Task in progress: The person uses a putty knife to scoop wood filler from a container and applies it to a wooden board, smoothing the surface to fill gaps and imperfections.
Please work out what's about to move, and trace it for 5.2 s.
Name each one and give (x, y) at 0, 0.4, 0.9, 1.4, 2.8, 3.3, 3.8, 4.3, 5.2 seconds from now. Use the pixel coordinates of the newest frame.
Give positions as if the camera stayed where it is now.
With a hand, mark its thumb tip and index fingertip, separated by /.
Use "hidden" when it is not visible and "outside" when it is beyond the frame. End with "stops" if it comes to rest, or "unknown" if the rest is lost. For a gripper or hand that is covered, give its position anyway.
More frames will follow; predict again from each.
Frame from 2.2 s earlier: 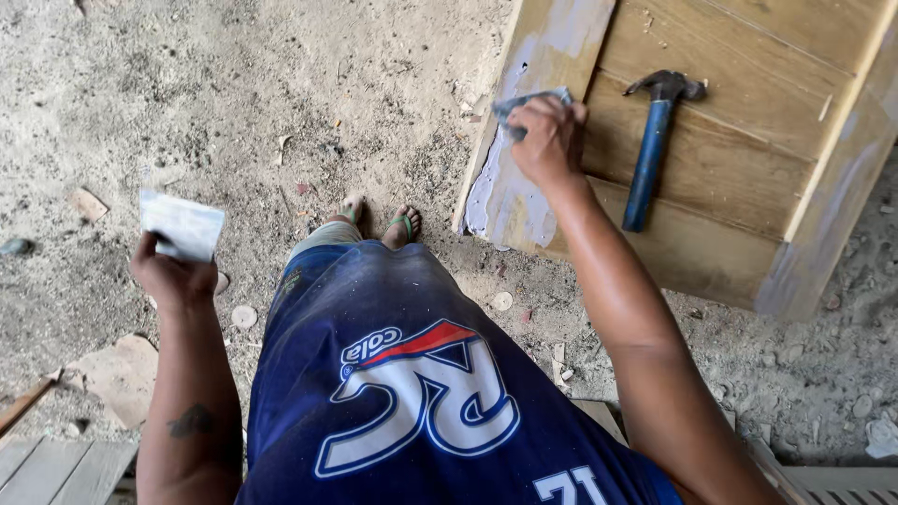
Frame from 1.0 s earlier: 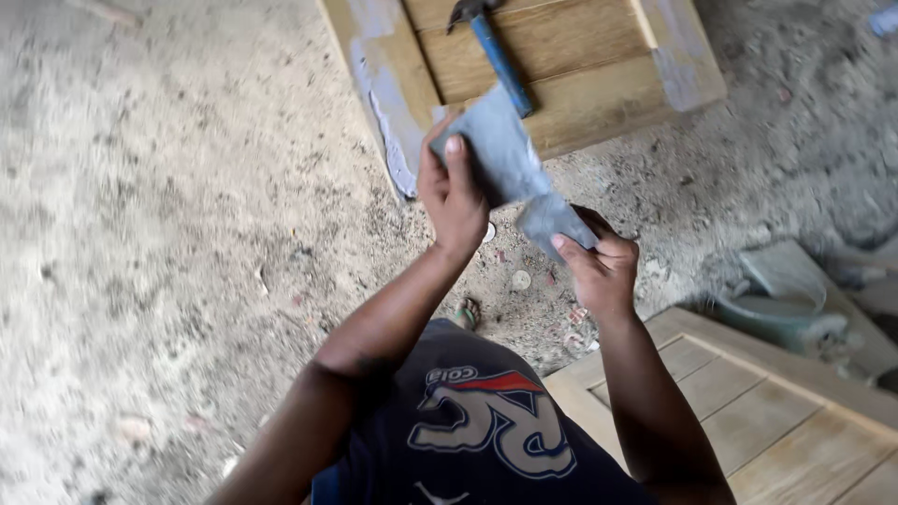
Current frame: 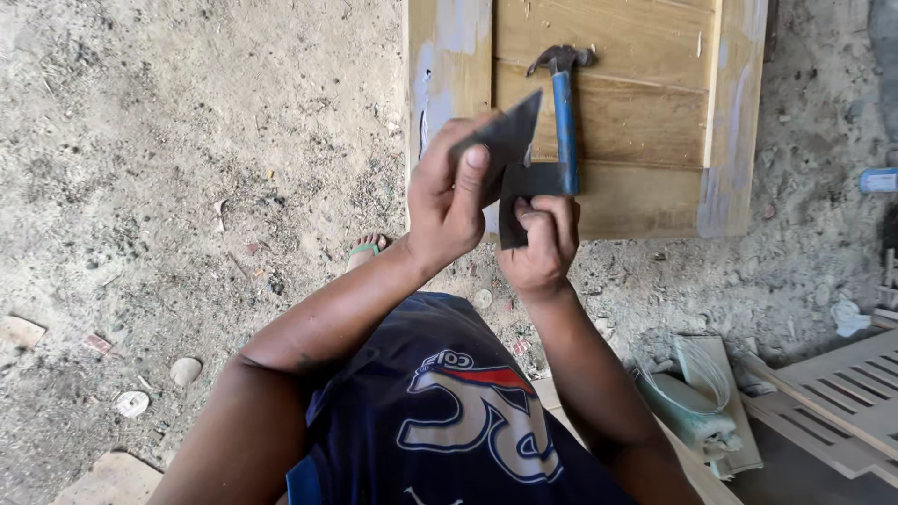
square metal scraper blade: (502, 140) (318, 170) (262, 222) (600, 207) outside outside outside outside outside
square metal scraper blade: (528, 194) (465, 159) (448, 84) (705, 229) outside outside outside outside outside
left hand: (481, 149)/(493, 120) (312, 162)/(317, 148) (243, 210)/(244, 201) (576, 195)/(578, 186) outside outside outside outside outside
right hand: (515, 202)/(524, 210) (464, 159)/(461, 152) (450, 81)/(463, 60) (702, 238)/(716, 220) outside outside outside outside outside

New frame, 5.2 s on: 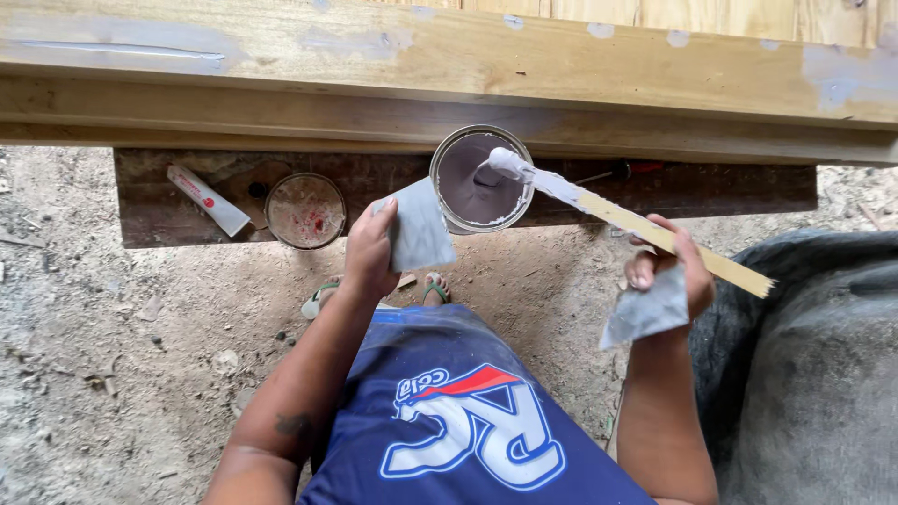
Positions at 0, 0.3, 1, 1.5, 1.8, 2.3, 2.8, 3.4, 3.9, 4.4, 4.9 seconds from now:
square metal scraper blade: (417, 227) (470, 203) (497, 188) (489, 194) (435, 188) (166, 255) (113, 242) (112, 257) (122, 257) (123, 258) (140, 247)
square metal scraper blade: (647, 309) (713, 354) (710, 380) (704, 362) (707, 348) (574, 320) (348, 258) (329, 231) (328, 232) (330, 235) (285, 245)
flat wooden stirring stick: (631, 223) (673, 242) (675, 279) (679, 234) (695, 229) (573, 203) stops
left hand: (390, 202)/(402, 198) (435, 172)/(464, 174) (468, 160)/(499, 162) (452, 160)/(489, 159) (381, 166)/(420, 155) (109, 257)/(149, 224) (59, 231)/(103, 212) (58, 247)/(110, 232) (71, 246)/(118, 232) (69, 247)/(121, 235) (98, 239)/(140, 232)
right hand: (688, 232)/(656, 220) (750, 260)/(711, 248) (710, 318)/(710, 298) (768, 304)/(760, 277) (751, 254)/(732, 237) (639, 272)/(585, 256) (349, 256)/(350, 244) (334, 238)/(328, 228) (329, 233)/(328, 227) (336, 235)/(333, 232) (286, 246)/(283, 236)

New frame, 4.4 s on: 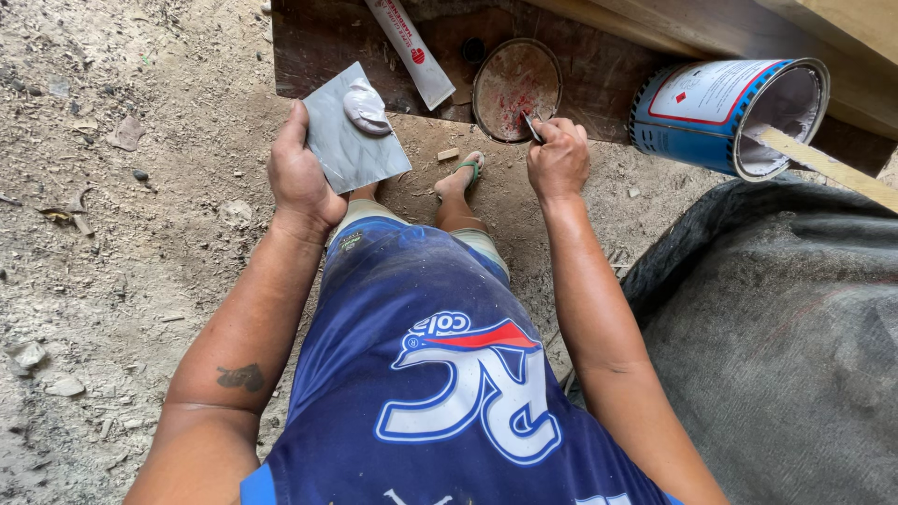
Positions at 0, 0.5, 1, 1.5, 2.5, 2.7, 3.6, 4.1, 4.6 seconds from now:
square metal scraper blade: (354, 130) (390, 123) (551, 133) (612, 127) (589, 120) (594, 99) (573, 91) (587, 69) (604, 69)
square metal scraper blade: (533, 129) (541, 150) (602, 172) (681, 183) (676, 167) (662, 172) (676, 148) (660, 169) (630, 144)
left hand: (290, 103)/(342, 93) (342, 101)/(384, 98) (513, 165)/(541, 115) (563, 163)/(596, 121) (540, 158)/(566, 102) (545, 151)/(568, 87) (530, 141)/(552, 91) (548, 144)/(573, 79) (548, 136)/(576, 66)
right hand: (543, 131)/(537, 126) (543, 152)/(541, 137) (599, 196)/(611, 182) (655, 207)/(684, 203) (638, 190)/(657, 179) (640, 183)/(661, 173) (649, 166)/(671, 153) (650, 176)/(672, 163) (620, 182)/(639, 169)

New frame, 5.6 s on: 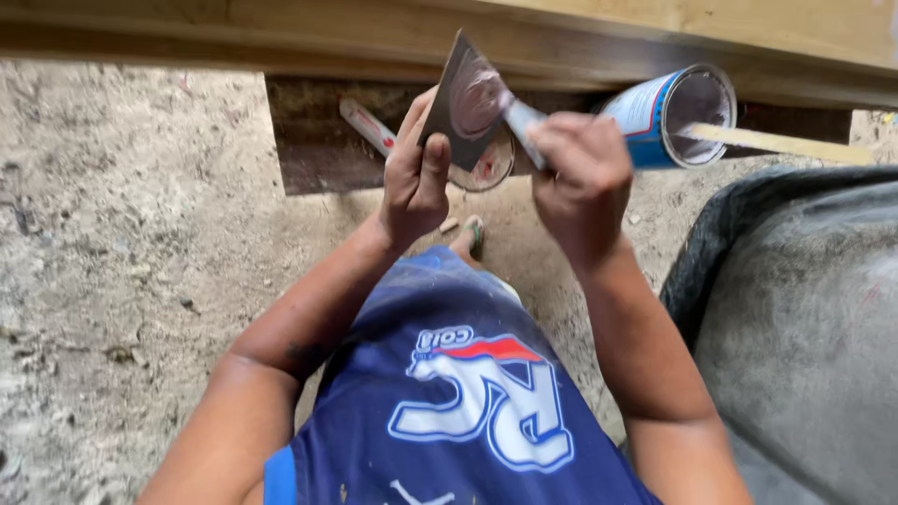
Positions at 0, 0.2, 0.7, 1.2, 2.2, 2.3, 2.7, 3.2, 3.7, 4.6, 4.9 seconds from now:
square metal scraper blade: (467, 102) (472, 112) (452, 82) (550, 75) (406, 7) outside outside (215, 180) (229, 159) (245, 192) (225, 239)
square metal scraper blade: (526, 129) (509, 151) (540, 138) (532, 80) outside outside outside outside outside outside outside
left hand: (441, 138)/(459, 84) (437, 133)/(446, 77) (381, 81)/(408, 41) (498, 39)/(531, 21) outside outside (120, 19)/outside (171, 210)/(202, 197) (182, 187)/(218, 180) (181, 219)/(192, 187) (168, 262)/(172, 227)
right hand: (521, 144)/(525, 131) (520, 163)/(520, 153) (530, 142)/(535, 134) outside outside outside (363, 1)/(363, 8) outside outside outside unknown

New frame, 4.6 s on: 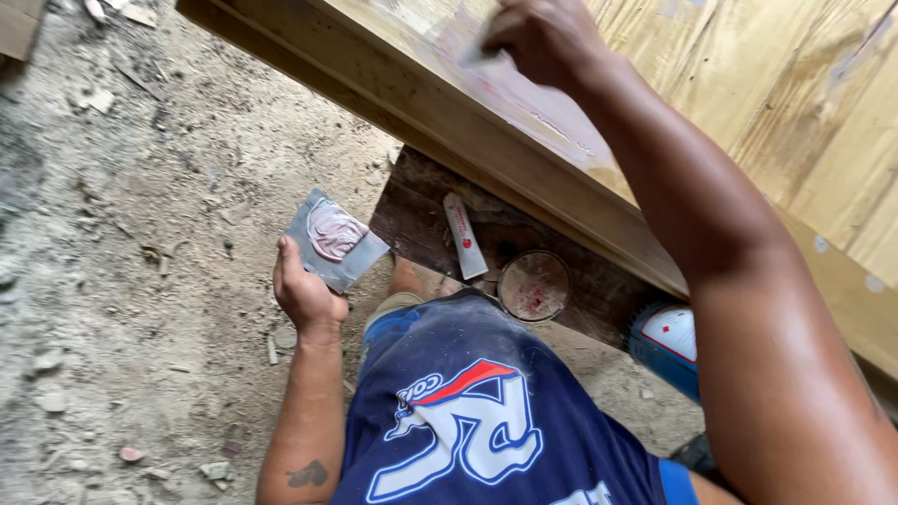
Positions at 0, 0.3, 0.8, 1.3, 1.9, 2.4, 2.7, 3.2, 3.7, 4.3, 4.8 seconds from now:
square metal scraper blade: (334, 240) (296, 265) (364, 238) (369, 256) (347, 262) (361, 248) (432, 226) (485, 215) (333, 128) outside outside
square metal scraper blade: (481, 45) (525, 83) (588, 137) (552, 114) (458, 74) (594, 130) (630, 184) (550, 248) (389, 141) outside outside
left hand: (276, 239)/(299, 214) (245, 265)/(265, 235) (311, 231)/(334, 215) (316, 250)/(338, 232) (295, 261)/(314, 235) (311, 243)/(333, 221) (378, 219)/(402, 197) (428, 221)/(439, 186) (275, 101)/(311, 88) outside outside

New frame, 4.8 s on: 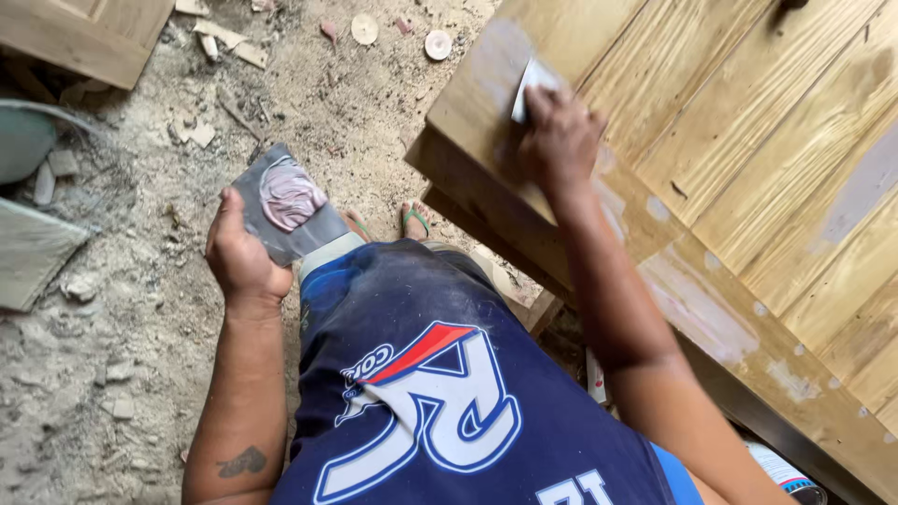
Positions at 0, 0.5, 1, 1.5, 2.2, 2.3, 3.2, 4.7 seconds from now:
square metal scraper blade: (288, 205) outside outside outside outside outside outside outside
square metal scraper blade: (532, 90) (553, 89) (553, 65) (547, 59) (542, 89) (558, 54) outside outside
left hand: (224, 189)/(258, 166) outside outside outside outside outside outside outside
right hand: (541, 116)/(529, 89) (537, 117)/(546, 77) (548, 84)/(554, 69) (526, 76)/(547, 52) (528, 79)/(531, 91) (546, 38)/(549, 58) outside outside

